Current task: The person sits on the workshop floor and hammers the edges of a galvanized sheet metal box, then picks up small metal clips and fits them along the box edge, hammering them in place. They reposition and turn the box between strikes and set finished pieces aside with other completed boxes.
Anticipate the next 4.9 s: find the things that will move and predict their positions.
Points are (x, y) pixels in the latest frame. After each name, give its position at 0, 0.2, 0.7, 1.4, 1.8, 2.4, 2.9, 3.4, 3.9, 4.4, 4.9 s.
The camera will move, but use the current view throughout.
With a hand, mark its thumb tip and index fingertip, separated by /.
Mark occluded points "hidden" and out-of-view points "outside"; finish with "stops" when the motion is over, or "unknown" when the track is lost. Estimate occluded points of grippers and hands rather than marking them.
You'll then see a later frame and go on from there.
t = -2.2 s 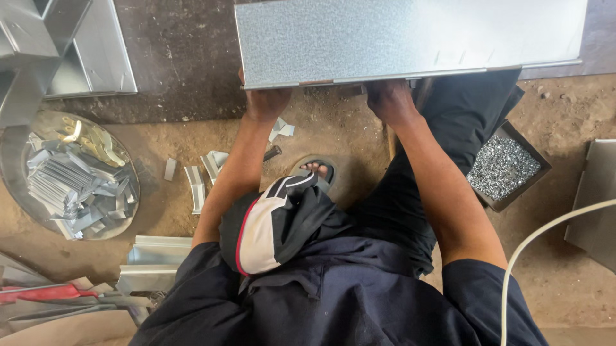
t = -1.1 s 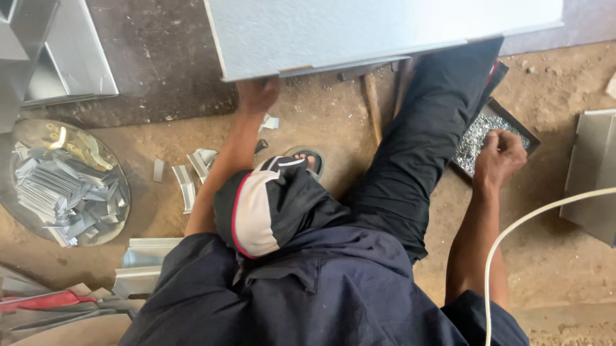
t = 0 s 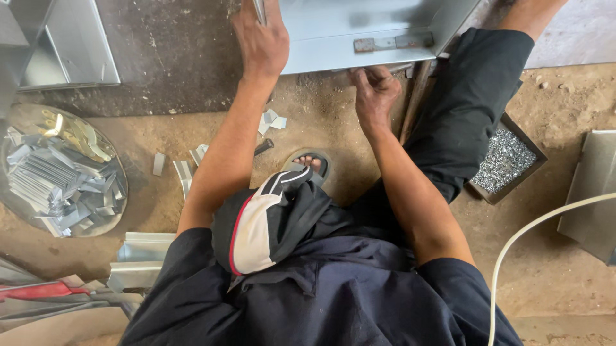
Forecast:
galvanized sheet metal box: (371, 31) (370, 27) (368, 35) (384, 36) (407, 47) (424, 48) (414, 46) (419, 39) (411, 33) (400, 26) (356, 21)
wooden-handled hammer: (397, 69) (397, 69) (382, 92) (380, 129) (381, 105) (377, 103) (388, 102) (354, 139) stops
flat metal bar: (393, 42) (393, 42) (393, 42) (393, 42) hidden hidden hidden hidden (373, 82) (356, 83) (358, 77)
left hand: outside/(272, 4) outside (268, 2)/outside (281, 47)/(277, 36) (288, 56)/(277, 36) (300, 60)/(283, 40) (296, 48)/(280, 33) (302, 50)/(292, 37) (298, 52)/(277, 23) (303, 57)/(278, 18) (200, 162)/(177, 155)
right hand: (357, 66)/(355, 63) (357, 61)/(353, 60) (377, 102)/(382, 102) (385, 149)/(388, 160) (382, 129)/(381, 147) (379, 123)/(378, 141) (380, 124)/(381, 136) (375, 95)/(381, 88) (390, 102)/(377, 92) (365, 102)/(366, 82) (354, 92)/(345, 71)

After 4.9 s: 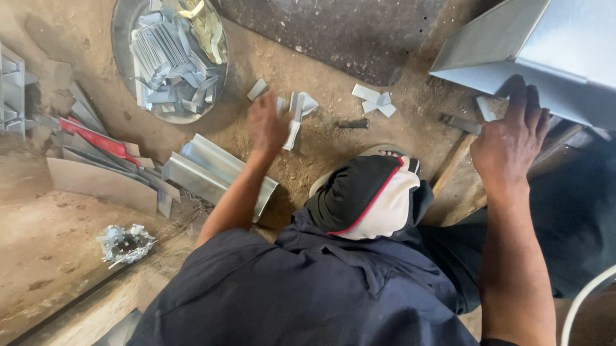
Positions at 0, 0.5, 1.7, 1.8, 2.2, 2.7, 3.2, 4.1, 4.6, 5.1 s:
galvanized sheet metal box: (544, 58) (571, 63) (602, 70) outside outside (577, 92) (582, 87) (592, 90) (613, 95) outside
wooden-handled hammer: (454, 159) (454, 159) (454, 159) (454, 159) (454, 159) (454, 159) (448, 165) (525, 153) (517, 142) (526, 164)
bent metal clip: (280, 108) (278, 116) (284, 72) (287, 50) (455, 126) (511, 155) (517, 95) hidden hidden hidden
left hand: (295, 112)/(279, 96) (269, 123)/(264, 117) (267, 68)/(267, 66) (280, 73)/(277, 67) (432, 146)/(438, 138) (463, 162)/(465, 142) (497, 84)/(494, 80) (495, 77)/(506, 68) (499, 77)/(514, 70) (497, 76)/(507, 69)
right hand: (489, 126)/(495, 101) (494, 115)/(507, 95) (492, 128)/(494, 119) (493, 131)/(493, 124) (495, 127)/(497, 129) (485, 154)/(482, 156) (431, 179)/(443, 180) (509, 174)/(487, 191) (502, 163)/(487, 183) (522, 184)/(491, 192)

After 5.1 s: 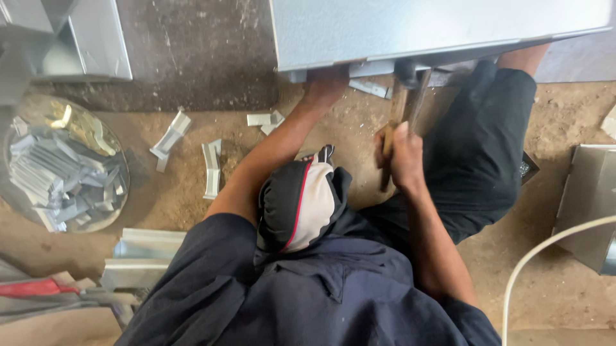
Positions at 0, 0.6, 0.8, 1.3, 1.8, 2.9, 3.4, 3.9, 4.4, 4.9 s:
galvanized sheet metal box: (433, 33) (434, 29) (427, 44) (433, 26) (438, 24) hidden hidden hidden (415, 62) (431, 60)
wooden-handled hammer: (396, 115) (408, 122) (412, 124) (396, 101) (384, 97) (365, 140) stops
bent metal clip: (212, 169) (212, 169) (212, 169) (212, 169) (212, 169) (212, 169) (219, 149) (209, 182) stops
bent metal clip: hidden hidden hidden hidden hidden hidden hidden (195, 126) (294, 49) (308, 62)
left hand: (347, 58)/(352, 49) (347, 59)/(349, 50) (347, 60)/(348, 53) (349, 54)/(352, 44) (349, 56)/(351, 49) (195, 139)/(187, 129) (219, 146)/(209, 132) (196, 129)/(189, 128) (294, 50)/(295, 34) (300, 59)/(310, 52)
right hand: (403, 131)/(387, 149) (380, 129)/(378, 145) (389, 133)/(384, 135) (386, 124)/(383, 140) (382, 122)/(381, 140) unknown

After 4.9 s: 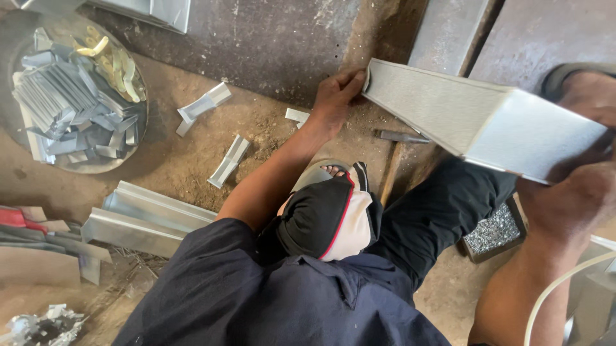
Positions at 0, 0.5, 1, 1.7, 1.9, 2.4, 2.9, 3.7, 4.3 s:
galvanized sheet metal box: (491, 120) (477, 122) (513, 95) (521, 109) (517, 111) (517, 110) (512, 108) (514, 104) (509, 109)
wooden-handled hammer: (395, 165) (395, 165) (395, 165) (395, 165) (387, 166) (433, 156) (425, 144) (457, 155) (460, 180)
left hand: (362, 74)/(371, 70) (357, 96)/(358, 80) (394, 89)/(393, 78) (391, 95)/(387, 89) (394, 98)/(387, 90) (400, 99)/(389, 91) (393, 98)/(388, 89) (394, 97)/(391, 87) (396, 97)/(392, 85)
right hand: (515, 154)/(551, 144) (512, 156)/(547, 148) (582, 150)/(594, 143) (426, 172)/(446, 173) (374, 179)/(386, 176) (425, 175)/(414, 187) (422, 162)/(413, 172) (436, 175)/(417, 188) (423, 178)/(413, 188)

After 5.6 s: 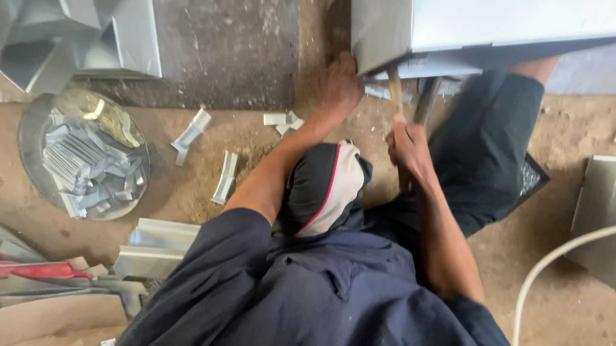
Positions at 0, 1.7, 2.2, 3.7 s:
galvanized sheet metal box: (476, 31) hidden (339, 20) (417, 13)
wooden-handled hammer: (397, 104) (393, 165) (393, 165) (451, 89)
right hand: (397, 124)/(392, 149) (391, 76)/(403, 64) (392, 85)/(397, 77) (427, 110)/(435, 88)

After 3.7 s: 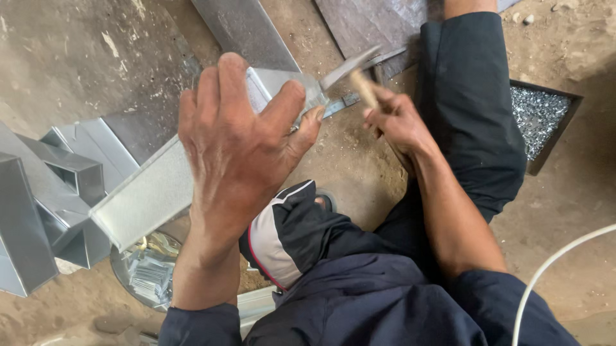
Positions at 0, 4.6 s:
wooden-handled hammer: (364, 91) (322, 160)
left hand: (318, 114)/(289, 96) (292, 89)/(288, 82)
right hand: (369, 107)/(368, 78) (346, 149)/(352, 151)

